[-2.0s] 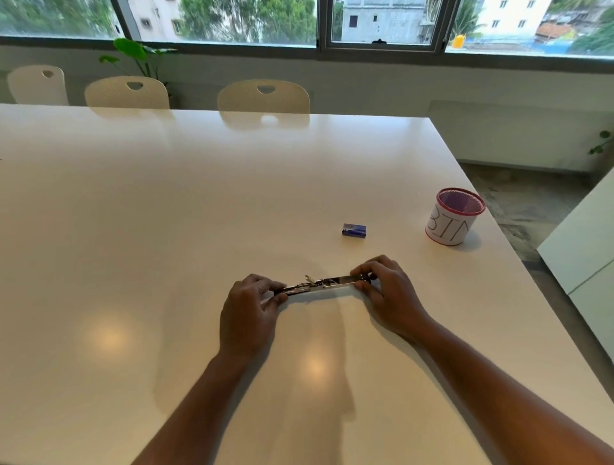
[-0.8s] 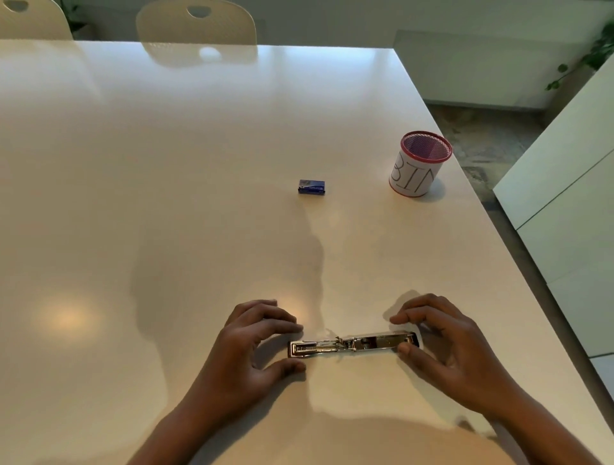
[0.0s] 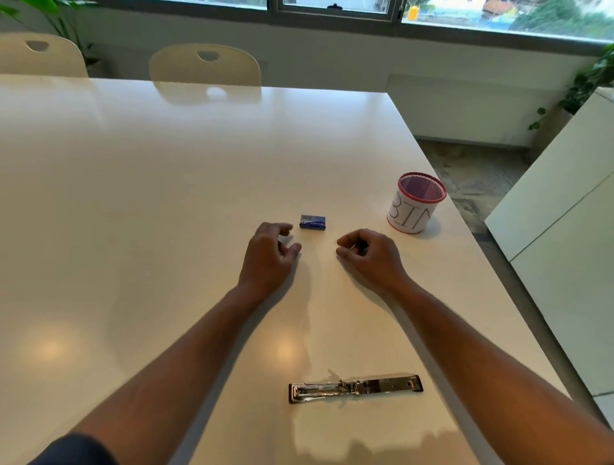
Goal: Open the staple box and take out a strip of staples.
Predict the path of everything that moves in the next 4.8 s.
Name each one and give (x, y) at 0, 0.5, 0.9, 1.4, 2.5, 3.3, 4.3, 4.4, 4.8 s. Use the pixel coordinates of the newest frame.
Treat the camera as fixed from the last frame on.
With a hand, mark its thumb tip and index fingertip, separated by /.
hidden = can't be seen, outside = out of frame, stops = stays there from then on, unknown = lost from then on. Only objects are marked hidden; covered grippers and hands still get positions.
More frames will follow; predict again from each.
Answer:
small blue staple box: (313, 222) (315, 224) (320, 249) (326, 296) (323, 303) (320, 298) (317, 297) (317, 295) (318, 289)
left hand: (297, 245)/(290, 229) (301, 225)/(305, 216) (296, 253)/(309, 240) (308, 299)/(310, 286) (317, 301)/(304, 296) (314, 298)/(302, 293) (312, 295)/(300, 290) (311, 294)/(299, 290) (305, 288)/(295, 284)
right hand: (337, 250)/(339, 242) (321, 228)/(326, 214) (331, 258)/(332, 239) (340, 305)/(342, 278) (343, 300)/(347, 292) (337, 297)/(341, 296) (339, 290)/(343, 284) (340, 288)/(342, 282) (348, 280)/(343, 269)

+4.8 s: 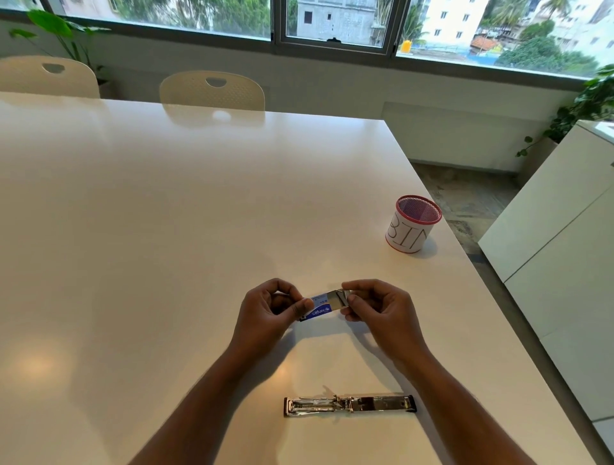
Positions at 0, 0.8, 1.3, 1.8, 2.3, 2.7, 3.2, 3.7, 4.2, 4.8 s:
small blue staple box: (322, 305) (313, 289) (315, 289) (313, 291) (310, 292) (309, 292) (314, 297) (316, 301) (318, 302) (313, 300)
left hand: (310, 303)/(299, 300) (299, 294)/(290, 290) (300, 295)/(291, 291) (299, 296)/(291, 291) (301, 294)/(291, 291) (300, 293)/(289, 291) (304, 300)/(296, 295) (307, 302)/(299, 297) (308, 305)/(302, 300) (303, 297)/(313, 284)
right hand: (351, 297)/(346, 286) (341, 290)/(330, 284) (352, 287)/(342, 275) (343, 292)/(336, 277) (330, 288)/(324, 279) (328, 297)/(325, 287) (339, 291)/(320, 280) (334, 284)/(328, 286) (337, 285)/(337, 285) (331, 299)/(329, 292)

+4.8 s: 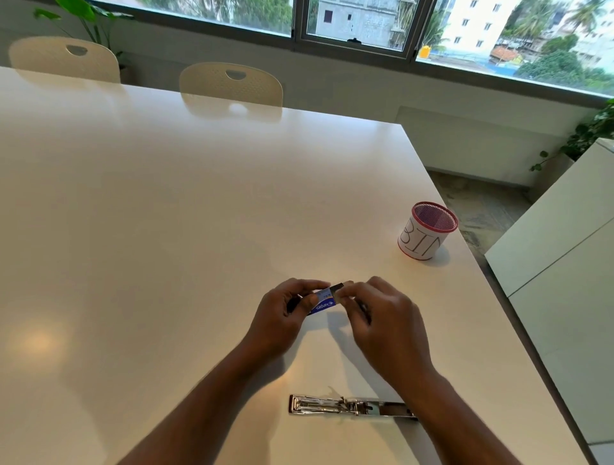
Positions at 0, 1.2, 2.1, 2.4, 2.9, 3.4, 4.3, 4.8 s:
strip of staples: hidden hidden (353, 298) (353, 305) (343, 333) (344, 332) (339, 374) (339, 374)
strip of staples: hidden hidden hidden hidden hidden hidden (384, 331) (371, 312)
right hand: (343, 300)/(341, 293) (347, 290)/(349, 288) (350, 284)/(355, 286) (353, 295)/(355, 292) (376, 305)/(363, 311) (335, 334)/(346, 321) (387, 331)/(370, 313) (374, 319)/(371, 294)

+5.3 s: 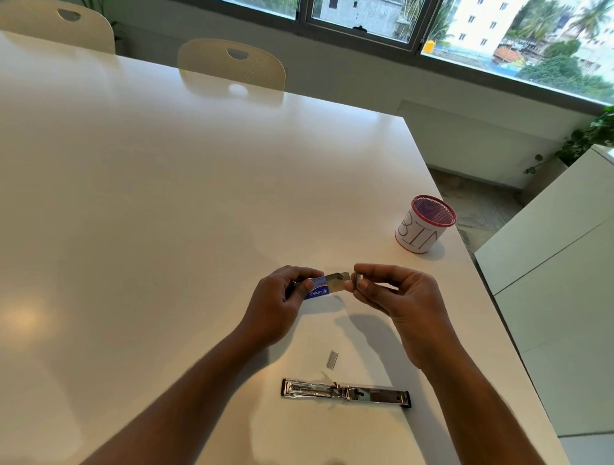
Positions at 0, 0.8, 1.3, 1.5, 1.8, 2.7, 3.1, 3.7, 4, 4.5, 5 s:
small blue staple box: (323, 286) (319, 286) (315, 282) (317, 281) (322, 279) (316, 284) (320, 283) (320, 281) (322, 284) (344, 249) (350, 232)
left hand: (307, 282)/(318, 273) (306, 282)/(316, 272) (305, 280)/(313, 268) (306, 279)/(313, 266) (307, 279)/(314, 265) (310, 282)/(308, 272) (308, 283)/(310, 273) (305, 285)/(311, 274) (309, 282)/(310, 275) (304, 284)/(305, 269) (304, 307)/(300, 268)
right hand: (364, 284)/(360, 267) (332, 278)/(343, 268) (330, 276)/(334, 269) (338, 272)/(341, 267) (351, 270)/(354, 264) (335, 278)/(337, 266) (336, 279)/(339, 272) (340, 280)/(336, 272) (338, 287)/(339, 275) (351, 260)/(354, 241) (357, 236)/(359, 224)

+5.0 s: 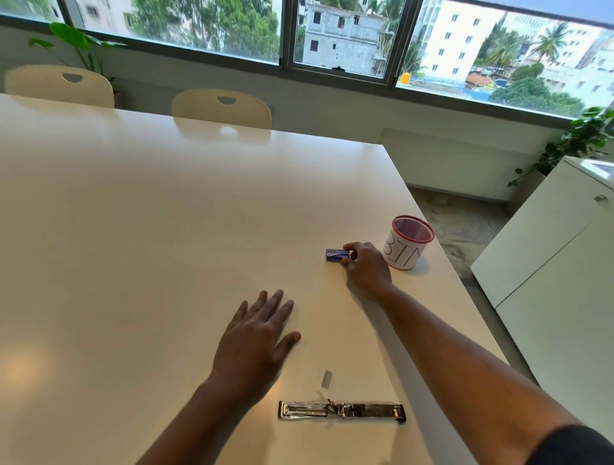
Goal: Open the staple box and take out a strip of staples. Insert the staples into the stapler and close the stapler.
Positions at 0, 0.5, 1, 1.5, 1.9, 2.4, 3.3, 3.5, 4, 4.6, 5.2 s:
strip of staples: (327, 379) (327, 379) (325, 378) (323, 374) (328, 373) (336, 370) (320, 357) (324, 354) (313, 399) (322, 404) (318, 406)
left hand: (297, 329)/(291, 292) (285, 372)/(284, 327) (298, 419)/(302, 382) (294, 415)/(300, 390) (298, 416)/(301, 393) (312, 393)/(311, 364) (309, 347)/(309, 351) (311, 351)/(310, 355) (308, 419)/(307, 394) (306, 419)/(306, 399) (308, 416)/(307, 400)
right hand: (345, 259)/(346, 247) (336, 328)/(331, 317) (330, 382)/(321, 374) (329, 383)/(321, 366) (336, 371)/(329, 371) (343, 371)/(339, 368) (318, 366)/(322, 353) (325, 362)/(329, 352) (308, 407)/(315, 396) (324, 415)/(328, 400) (318, 420)/(316, 405)

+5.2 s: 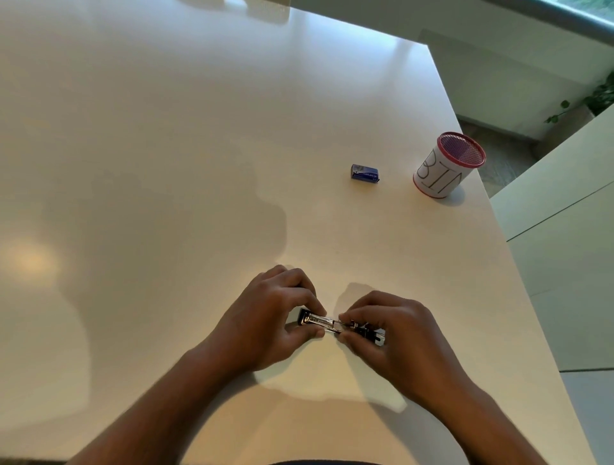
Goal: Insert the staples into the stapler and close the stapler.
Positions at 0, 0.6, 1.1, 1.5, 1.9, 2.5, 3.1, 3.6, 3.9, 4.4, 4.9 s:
black and silver stapler: (351, 328) (356, 331) (341, 326) (332, 325) (358, 332) (337, 325) (355, 331) (377, 321) (375, 312) (378, 308) (391, 282)
strip of staples: (338, 325) (343, 328) (326, 324) (316, 322) (317, 322) (317, 322) (317, 322) hidden hidden hidden hidden
left hand: (326, 333)/(326, 318) (325, 334)/(323, 315) (325, 334)/(324, 315) (325, 333)/(322, 317) (320, 337)/(322, 315) (318, 333)/(314, 318) (319, 332)/(317, 317) (324, 308)/(320, 300) (322, 309)/(321, 295) (350, 302)/(350, 283) (369, 297)/(363, 255)
right hand: (338, 338)/(336, 324) (345, 346)/(363, 339) (322, 353)/(337, 332) (309, 346)/(327, 324) (357, 341)/(371, 323) (339, 347)/(340, 327) (361, 347)/(363, 320) (391, 333)/(398, 298) (396, 321)/(428, 271) (381, 323)/(373, 281) (376, 293)/(389, 270)

